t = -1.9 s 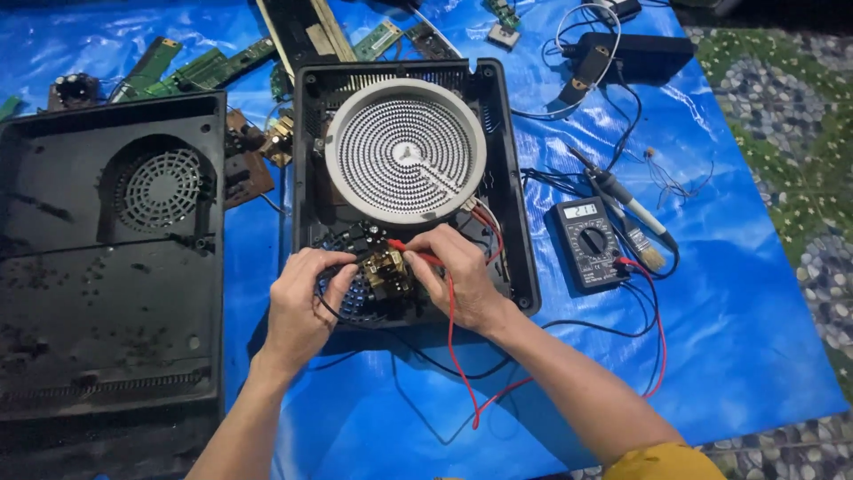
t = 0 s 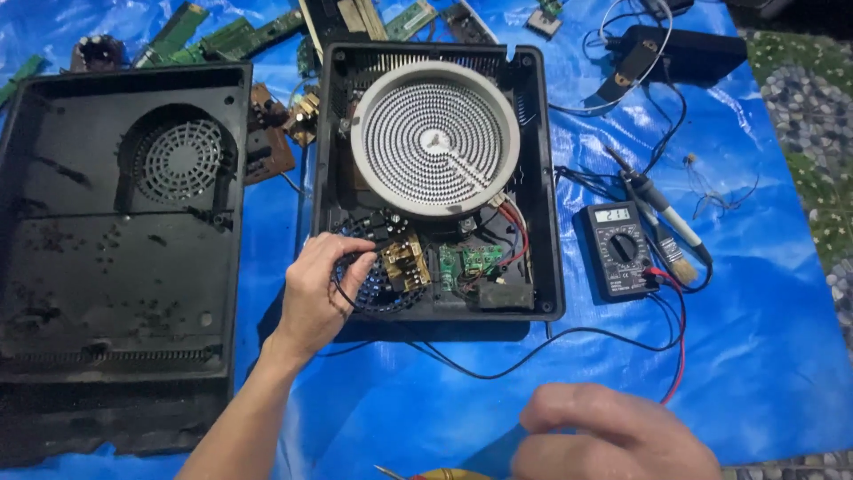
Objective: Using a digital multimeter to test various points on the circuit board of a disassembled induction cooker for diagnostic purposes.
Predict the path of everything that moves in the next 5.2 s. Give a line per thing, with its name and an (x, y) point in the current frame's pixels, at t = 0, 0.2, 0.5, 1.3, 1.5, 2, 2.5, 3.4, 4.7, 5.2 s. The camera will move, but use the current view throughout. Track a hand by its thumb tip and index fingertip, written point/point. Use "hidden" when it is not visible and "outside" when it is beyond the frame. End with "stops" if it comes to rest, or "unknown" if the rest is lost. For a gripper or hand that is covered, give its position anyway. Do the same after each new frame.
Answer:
red multimeter probe: (397, 476) (424, 479) outside (424, 239) (417, 228) (421, 234) stops
left hand: (371, 258)/(372, 251) (372, 258)/(371, 250) (370, 259)/(370, 251) (370, 251)/(368, 246) (370, 253)/(369, 248) (373, 251)/(373, 246) (364, 248)/(366, 239) (367, 244)/(368, 236) (363, 244)/(366, 241) (360, 239)/(363, 238)
right hand: (593, 458)/(534, 404) (564, 469)/(539, 452) (541, 466)/(531, 458) (430, 244)/(421, 238) (427, 241)/(418, 232) (428, 247)/(419, 241) stops

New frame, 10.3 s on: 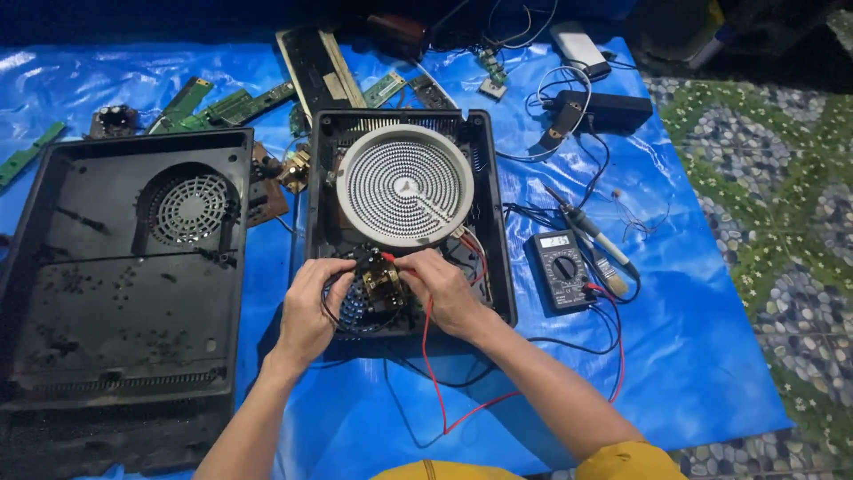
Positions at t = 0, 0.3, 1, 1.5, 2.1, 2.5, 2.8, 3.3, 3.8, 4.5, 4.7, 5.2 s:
black multimeter probe: (353, 267) (354, 268) (347, 272) (350, 269) (355, 269) (350, 270) (351, 269) (345, 272) (344, 270) (342, 272) stops

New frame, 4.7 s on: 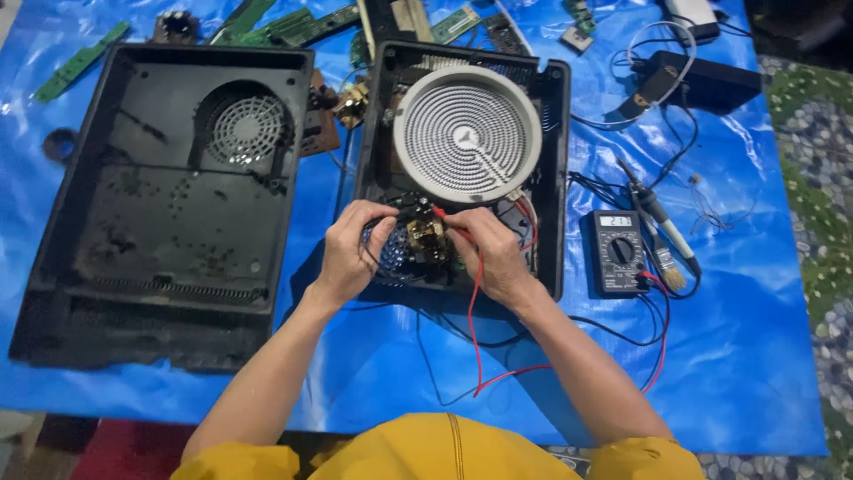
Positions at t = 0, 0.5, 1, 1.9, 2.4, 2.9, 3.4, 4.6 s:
left hand: (391, 217)/(396, 214) (391, 216)/(394, 217) (395, 215)/(399, 213) (396, 219)/(398, 217) (393, 219)/(397, 217) (396, 221)/(401, 213) (399, 222)/(404, 213) (407, 205)/(403, 205)

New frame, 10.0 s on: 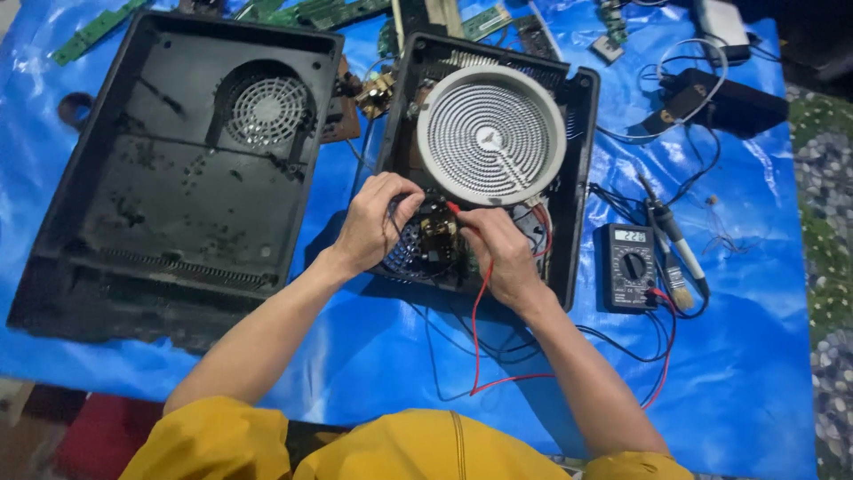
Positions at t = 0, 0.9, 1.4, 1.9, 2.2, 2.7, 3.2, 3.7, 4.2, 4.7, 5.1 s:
red multimeter probe: (457, 211) (463, 216) (451, 220) (450, 216) (460, 214) (462, 213) (462, 223) (465, 213) (465, 213) (461, 211) (465, 227)
right hand: (463, 226)/(457, 211) (468, 228)/(462, 220) (458, 231)/(452, 223) (457, 229)/(450, 220) (468, 225)/(461, 217) (467, 225)/(463, 217) (463, 231)/(460, 225) (470, 224)/(464, 217) (467, 224)/(462, 214) (467, 226)/(459, 215) (462, 231)/(461, 230)

